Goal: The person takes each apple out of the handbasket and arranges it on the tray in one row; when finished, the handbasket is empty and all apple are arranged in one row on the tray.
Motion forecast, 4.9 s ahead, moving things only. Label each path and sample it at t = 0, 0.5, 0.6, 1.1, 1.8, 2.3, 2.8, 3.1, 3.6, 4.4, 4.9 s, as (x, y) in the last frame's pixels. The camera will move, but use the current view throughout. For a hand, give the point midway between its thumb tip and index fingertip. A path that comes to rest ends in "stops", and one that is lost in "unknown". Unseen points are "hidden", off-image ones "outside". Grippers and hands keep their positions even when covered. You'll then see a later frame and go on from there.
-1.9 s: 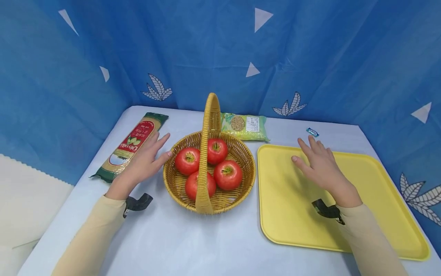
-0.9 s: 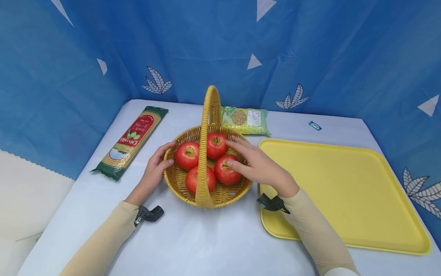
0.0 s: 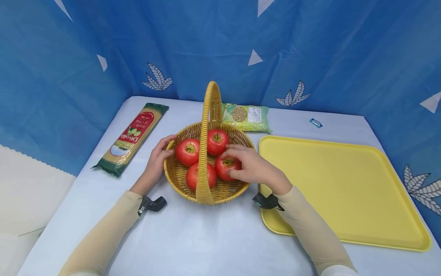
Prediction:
red apple: (227, 168) (225, 170) (225, 170) (224, 170) (224, 171) (236, 158) (273, 133) (278, 138) (277, 143) (275, 143) (277, 146)
right hand: (225, 167) (219, 170) (218, 171) (216, 174) (217, 174) (230, 158) (269, 130) (274, 133) (275, 137) (273, 137) (275, 142)

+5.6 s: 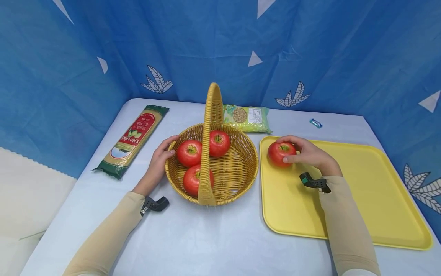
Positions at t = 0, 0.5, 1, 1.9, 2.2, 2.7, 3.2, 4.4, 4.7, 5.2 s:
right hand: (280, 151) (280, 150) (283, 147) (285, 128) (247, 142) (204, 161) (193, 175) (192, 188) stops

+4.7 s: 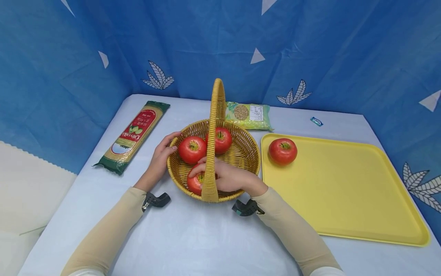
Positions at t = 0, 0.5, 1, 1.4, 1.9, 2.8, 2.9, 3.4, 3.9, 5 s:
red apple: (202, 181) (202, 181) (205, 179) (223, 168) (270, 145) (317, 144) (317, 145) (314, 154) stops
right hand: (194, 184) (194, 182) (198, 179) (217, 165) (268, 141) (321, 137) (320, 139) (315, 146) stops

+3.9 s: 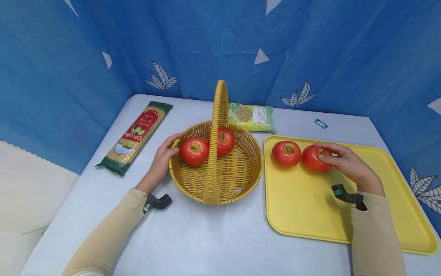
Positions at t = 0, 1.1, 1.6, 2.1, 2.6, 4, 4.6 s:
red apple: (223, 141) (223, 141) (223, 141) (223, 141) (223, 141) (220, 142) (214, 145)
right hand: (316, 151) (318, 152) (322, 151) (329, 148) (329, 145) (218, 133) (206, 141)

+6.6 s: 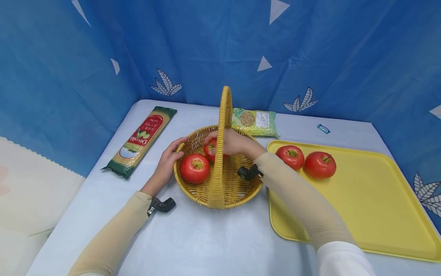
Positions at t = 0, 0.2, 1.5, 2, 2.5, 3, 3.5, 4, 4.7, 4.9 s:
red apple: (216, 149) (221, 147) (308, 128) (346, 138) (363, 156) (361, 162) (355, 166) (352, 169) stops
right hand: (206, 149) (211, 146) (304, 122) (346, 131) (365, 148) (365, 154) (360, 158) (355, 161) (359, 166) (358, 166)

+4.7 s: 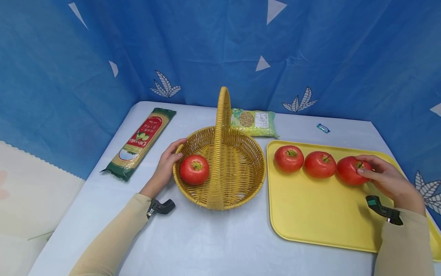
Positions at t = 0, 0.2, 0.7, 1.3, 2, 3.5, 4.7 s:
right hand: (359, 165) (357, 165) (358, 166) (360, 166) (367, 161) (274, 149) (189, 167)

